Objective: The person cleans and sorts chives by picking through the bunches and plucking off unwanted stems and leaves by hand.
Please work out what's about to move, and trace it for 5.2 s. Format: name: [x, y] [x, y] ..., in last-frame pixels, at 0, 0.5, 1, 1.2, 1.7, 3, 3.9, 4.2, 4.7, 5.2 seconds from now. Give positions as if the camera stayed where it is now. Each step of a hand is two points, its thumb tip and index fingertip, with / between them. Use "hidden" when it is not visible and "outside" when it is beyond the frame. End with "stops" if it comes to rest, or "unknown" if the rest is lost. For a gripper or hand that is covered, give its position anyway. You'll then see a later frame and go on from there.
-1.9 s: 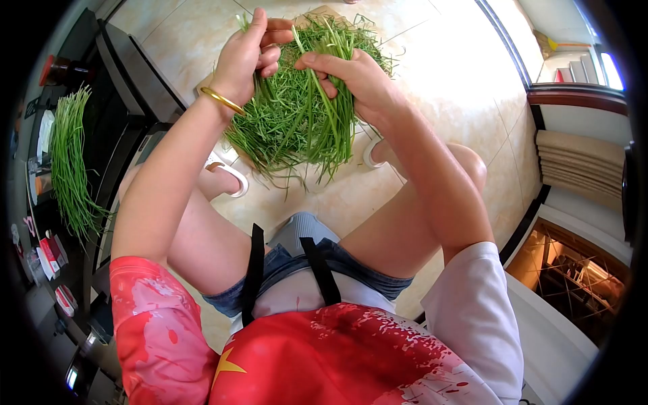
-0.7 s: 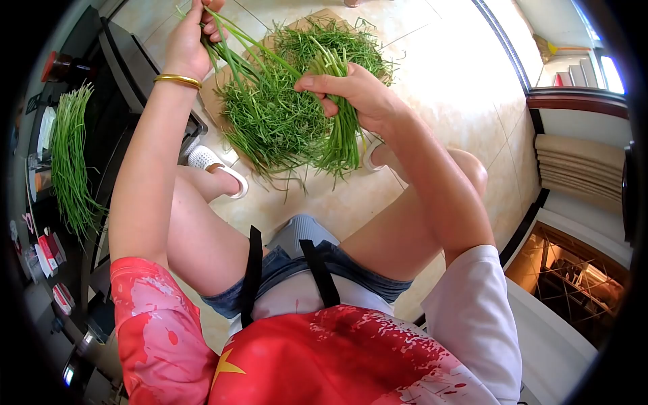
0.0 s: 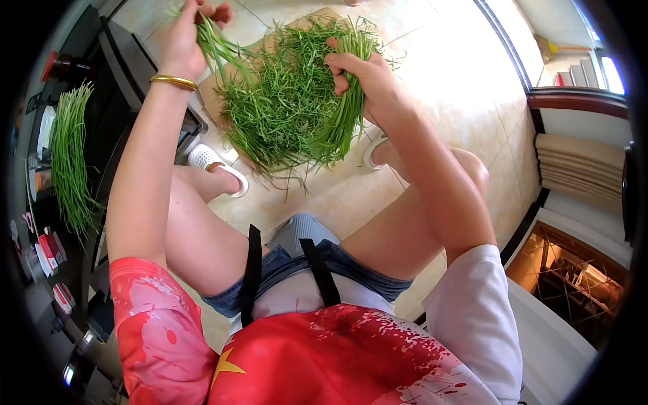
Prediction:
slim bunch of green chives: [217, 48] [262, 107] [260, 102] [257, 84] [270, 92] [270, 88] [259, 84] [266, 94] [255, 83] [246, 73]
thick bunch of green chives: [348, 103] [336, 109] [337, 108] [338, 106] [336, 105] [325, 94] [335, 103] [338, 102] [330, 111] [331, 116]
left hand: [188, 1]/[201, 3] [323, 55]/[313, 63] [307, 40]/[304, 53] [274, 13]/[278, 28] [286, 25]/[302, 39] [312, 48]/[306, 57] [272, 15]/[276, 33] [294, 24]/[305, 41] [272, 13]/[286, 26] [240, 5]/[256, 12]
right hand: [333, 59]/[331, 62] [326, 66]/[318, 72] [318, 56]/[320, 72] [317, 59]/[318, 70] [316, 55]/[315, 68] [315, 58]/[306, 66] [310, 51]/[329, 72] [317, 47]/[333, 69] [297, 64]/[292, 78] [295, 75]/[301, 92]

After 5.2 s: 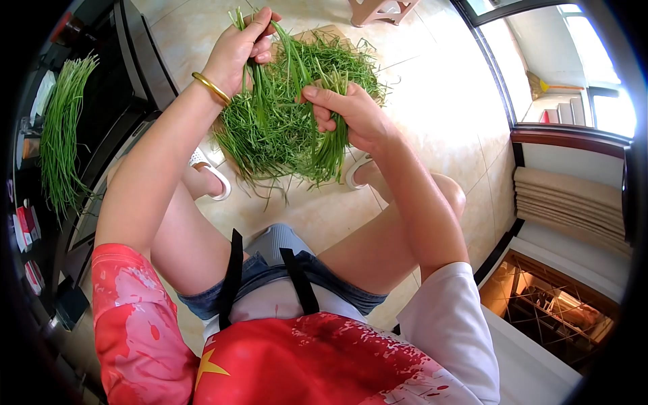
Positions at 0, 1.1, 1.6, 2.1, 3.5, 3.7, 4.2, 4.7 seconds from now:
slim bunch of green chives: [258, 79] [244, 68] [274, 104] [273, 102] [271, 102] [282, 106] [266, 82] [250, 63]
thick bunch of green chives: [335, 134] [357, 103] [343, 122] [335, 123] [342, 130] [333, 125] [357, 117] [339, 138]
left hand: [267, 10]/[279, 21] [231, 3]/[244, 12] [323, 48]/[316, 63] [306, 39]/[302, 55] [318, 51]/[324, 56] [325, 52]/[336, 57] [273, 12]/[292, 22] outside
right hand: [308, 90]/[310, 106] [336, 62]/[346, 83] [345, 75]/[331, 56] [325, 73]/[320, 79] [347, 65]/[332, 70] [335, 71]/[317, 78] [356, 55]/[345, 60] [305, 97]/[302, 115]

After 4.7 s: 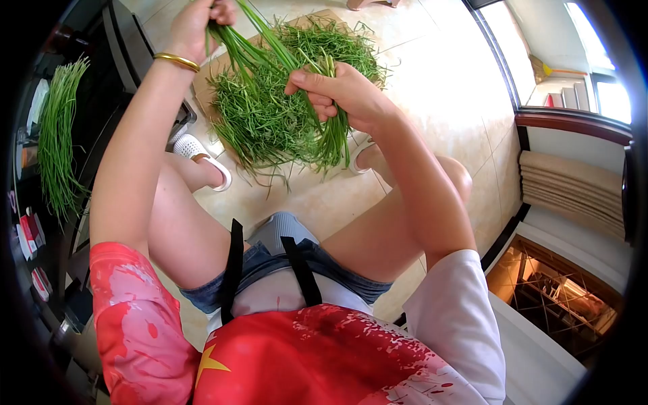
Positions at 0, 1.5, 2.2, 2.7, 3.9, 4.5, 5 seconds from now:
slim bunch of green chives: [239, 49] [207, 23] [215, 20] [186, 28] [183, 77] [177, 61] [188, 47]
thick bunch of green chives: [333, 119] [325, 91] [311, 84] [338, 87] [328, 111] [339, 98] [316, 106]
right hand: [295, 77]/[293, 97] [290, 66]/[292, 59] [278, 61]/[284, 57] [330, 32]/[335, 31] [281, 68]/[273, 68] [294, 50]/[300, 56] [270, 73]/[268, 69]

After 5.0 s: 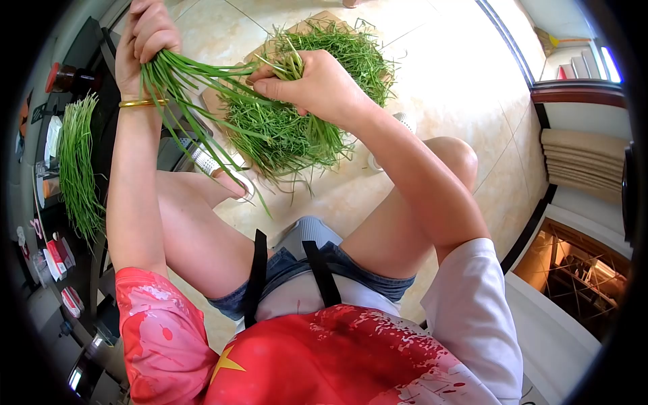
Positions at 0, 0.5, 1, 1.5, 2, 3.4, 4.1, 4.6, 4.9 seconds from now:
slim bunch of green chives: [180, 77] [176, 84] [182, 87] [169, 74] [193, 68] [192, 62] [203, 56] [213, 72] [256, 113]
thick bunch of green chives: [312, 113] [298, 116] [291, 111] [360, 86] [329, 108] [374, 91] [321, 97] [362, 97] [339, 112]
left hand: outside/[133, 16] outside/[122, 24] outside/[128, 27] [108, 11]/[102, 37] outside/[132, 21] [139, 4]/[133, 26] [152, 4]/[149, 22] [172, 0]/[185, 9] [312, 47]/[317, 53]
right hand: [261, 89]/[260, 84] [252, 106]/[244, 95] [248, 98]/[253, 96] [322, 42]/[329, 45] [273, 67]/[279, 72] [335, 33]/[349, 50] [298, 85]/[296, 74] [348, 32]/[348, 38] [324, 56]/[319, 54]

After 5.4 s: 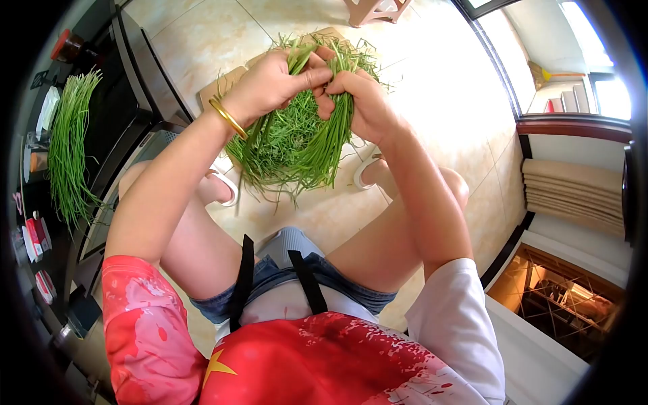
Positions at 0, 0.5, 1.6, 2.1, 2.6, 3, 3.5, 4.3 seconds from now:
slim bunch of green chives: [265, 119] [264, 108] [271, 93] [266, 90] [259, 90] [273, 122] [272, 111] [279, 114]
thick bunch of green chives: [335, 130] [337, 111] [340, 118] [341, 122] [344, 121] [339, 129] [333, 122] [336, 127]
left hand: [331, 67]/[323, 75] [313, 55]/[306, 66] [296, 31]/[295, 50] [274, 15]/[283, 35] [262, 16]/[275, 29] [323, 59]/[322, 73] [308, 42]/[314, 58] [318, 55]/[320, 63]
right hand: [330, 85]/[315, 62] [335, 67]/[319, 58] [314, 75]/[312, 81] [317, 78]/[313, 84] [352, 52]/[326, 58] [348, 50]/[313, 62] [323, 66]/[316, 71] [326, 67]/[321, 74]

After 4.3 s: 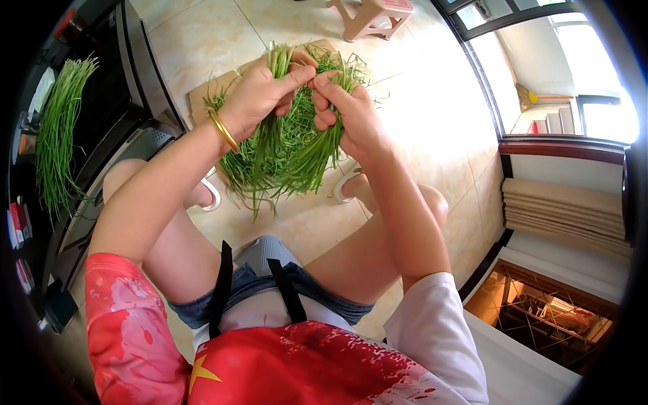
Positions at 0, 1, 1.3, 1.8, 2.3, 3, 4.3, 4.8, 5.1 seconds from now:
slim bunch of green chives: [271, 124] [264, 116] [259, 112] [268, 120] [234, 88] [264, 136] [258, 115] [267, 128] [267, 123]
thick bunch of green chives: [325, 140] [332, 137] [328, 135] [323, 139] [379, 112] [334, 141] [324, 141] [327, 140] [320, 140]
left hand: [315, 69]/[316, 77] [298, 74]/[293, 61] [298, 64]/[284, 56] [303, 55]/[314, 71] [230, 15]/[239, 21] [324, 88]/[317, 92] [288, 49]/[283, 74] [311, 74]/[300, 97] [298, 54]/[298, 80]
right hand: [321, 81]/[315, 87] [323, 86]/[317, 90] [320, 87]/[312, 91] [319, 83]/[305, 91] [416, 69]/[398, 68] [359, 60]/[320, 66] [300, 97]/[301, 104] [308, 92]/[312, 105] [299, 93]/[304, 103]

